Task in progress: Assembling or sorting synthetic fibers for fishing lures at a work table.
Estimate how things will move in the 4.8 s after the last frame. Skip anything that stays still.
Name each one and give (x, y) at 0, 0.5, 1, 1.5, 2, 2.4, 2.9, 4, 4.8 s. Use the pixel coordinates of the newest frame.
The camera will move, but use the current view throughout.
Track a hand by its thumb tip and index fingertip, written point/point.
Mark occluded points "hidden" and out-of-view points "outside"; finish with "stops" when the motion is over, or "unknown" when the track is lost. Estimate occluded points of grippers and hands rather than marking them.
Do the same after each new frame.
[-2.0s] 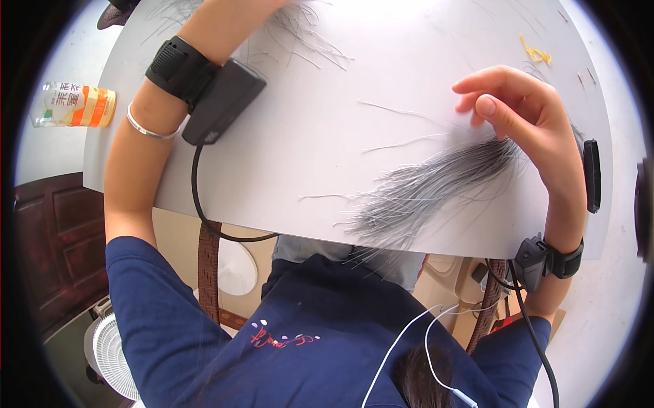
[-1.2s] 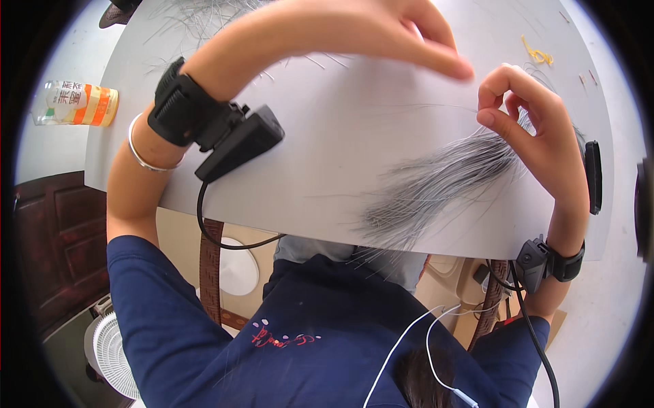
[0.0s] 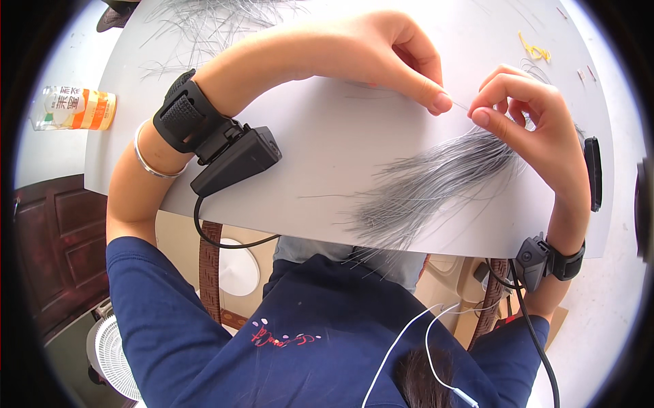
single gray fiber strand: (458, 105) (454, 110) (458, 108) (463, 87) (472, 90) (477, 69) (456, 41) (460, 35) (454, 39)
left hand: (458, 104)/(425, 109) (444, 129)/(421, 115) (457, 115)/(435, 102) (474, 91)/(448, 88) (463, 98)/(453, 87) (479, 75)/(468, 63) outside outside outside
right hand: (476, 112)/(483, 118) (473, 112)/(477, 115) (474, 111)/(478, 116) (473, 92)/(473, 95) (551, 68)/(525, 60) (485, 77)/(472, 67) (487, 109)/(472, 121) (479, 86)/(464, 87) unknown

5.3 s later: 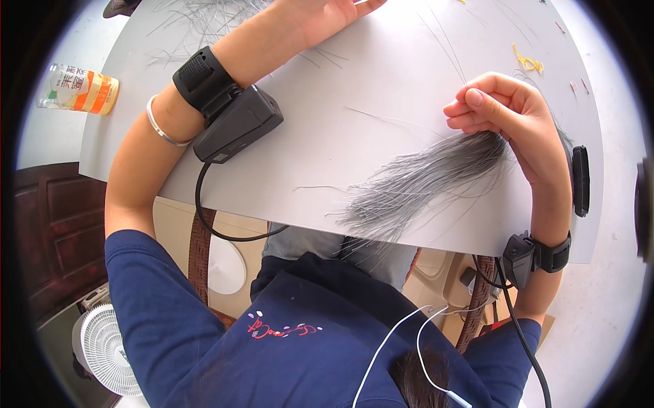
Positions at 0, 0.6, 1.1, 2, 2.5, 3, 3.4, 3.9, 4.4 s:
single gray fiber strand: (386, 119) (386, 119) (386, 119) (386, 119) (390, 138) (448, 121) (466, 98) (470, 90) (462, 52)
left hand: outside outside outside outside outside (442, 132)/(412, 120) (440, 120)/(415, 108) (467, 95)/(446, 83) outside

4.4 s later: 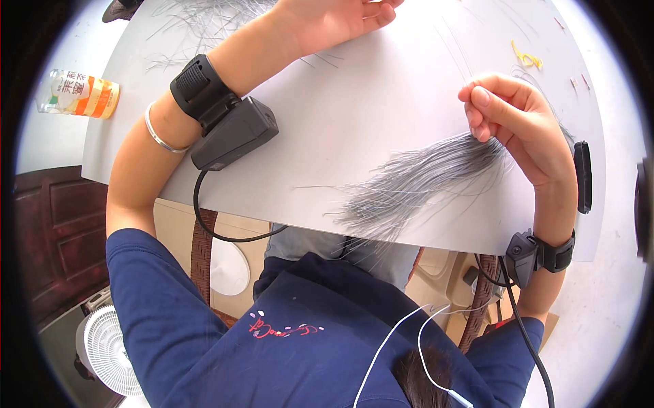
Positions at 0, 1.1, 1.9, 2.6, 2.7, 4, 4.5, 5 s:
single gray fiber strand: (458, 49) (442, 55) hidden hidden hidden hidden hidden hidden
single gray fiber strand: hidden hidden hidden (406, 84) (403, 87) (455, 48) stops
left hand: outside outside outside (448, 73)/(425, 74) (442, 62)/(419, 63) outside outside outside
right hand: (479, 94)/(454, 95) (464, 105)/(451, 105) (457, 138)/(454, 129) (474, 118)/(469, 120) (481, 116)/(475, 118) (475, 93)/(452, 95) (469, 97)/(451, 100) (468, 99)/(452, 101)

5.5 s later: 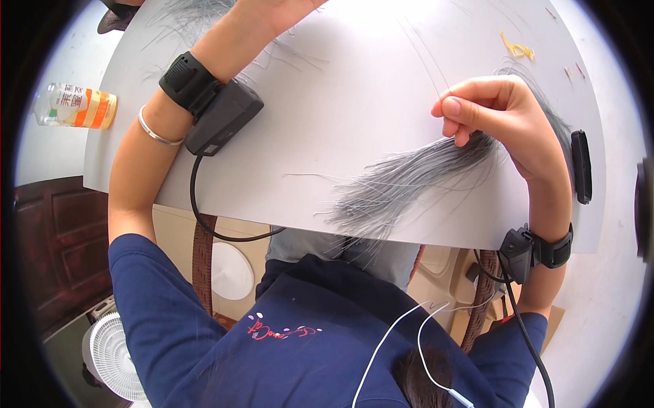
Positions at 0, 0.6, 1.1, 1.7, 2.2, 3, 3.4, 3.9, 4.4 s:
single gray fiber strand: hidden hidden (444, 110) (451, 87) (451, 75) (445, 44) (446, 42) (444, 38) (442, 37)
left hand: outside outside (448, 126)/(420, 112) (432, 112)/(409, 107) (476, 47)/(447, 82) outside outside outside outside
right hand: (446, 105)/(436, 108) (448, 128)/(443, 117) (456, 111)/(459, 106) (531, 52)/(508, 42) (455, 85)/(458, 69) (462, 82)/(441, 84) (461, 78)/(445, 76) (459, 77)/(446, 72) (462, 76)/(448, 71)

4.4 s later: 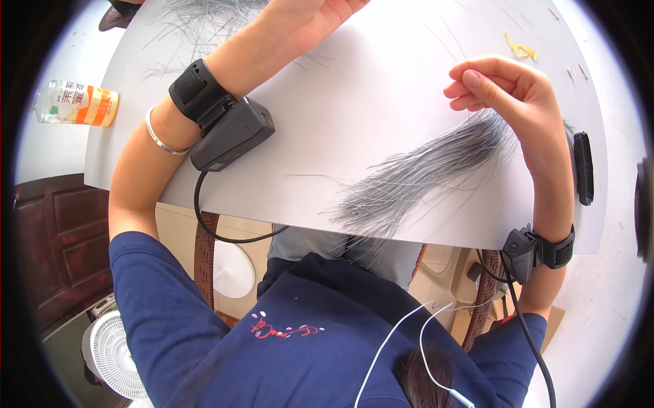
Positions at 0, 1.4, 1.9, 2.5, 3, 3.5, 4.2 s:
single gray fiber strand: (448, 37) (432, 46) hidden hidden hidden hidden hidden
single gray fiber strand: hidden hidden hidden hidden hidden (453, 93) (436, 98)
left hand: outside outside outside outside (452, 173)/(436, 120) (459, 34)/(433, 53) (451, 44)/(434, 65)
right hand: (467, 76)/(454, 71) (460, 90)/(448, 88) (453, 81)/(439, 75) (508, 163)/(506, 145) (514, 126)/(510, 118) (459, 42)/(457, 42) (468, 42)/(454, 56)

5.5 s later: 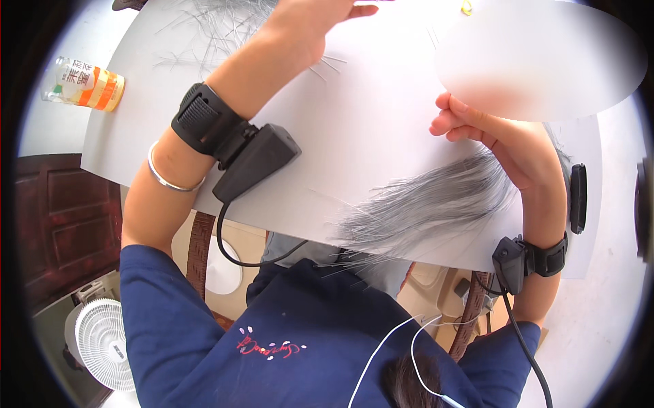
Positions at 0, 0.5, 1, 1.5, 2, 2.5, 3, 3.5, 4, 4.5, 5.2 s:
loose pile of gray fibers: (233, 14) (233, 14) (233, 14) (233, 14) (233, 14) (233, 14) (233, 14) (233, 14) (233, 14) outside outside
single gray fiber strand: (433, 41) (442, 64) (439, 64) (440, 66) (436, 72) (433, 71) (440, 74) (435, 68) hidden hidden hidden
left hand: outside outside outside outside outside outside outside (421, 20)/(414, 62) outside (252, 46)/(236, 57) (295, 5)/(273, 12)
right hand: (454, 99)/(433, 100) (452, 100)/(436, 97) (453, 101)/(436, 98) (452, 102)/(436, 100) (448, 108)/(435, 106) (445, 110)/(434, 107) (452, 102)/(438, 98) (447, 99)/(432, 99) (436, 177)/(429, 154) (436, 172)/(441, 167) (437, 177)/(437, 163)

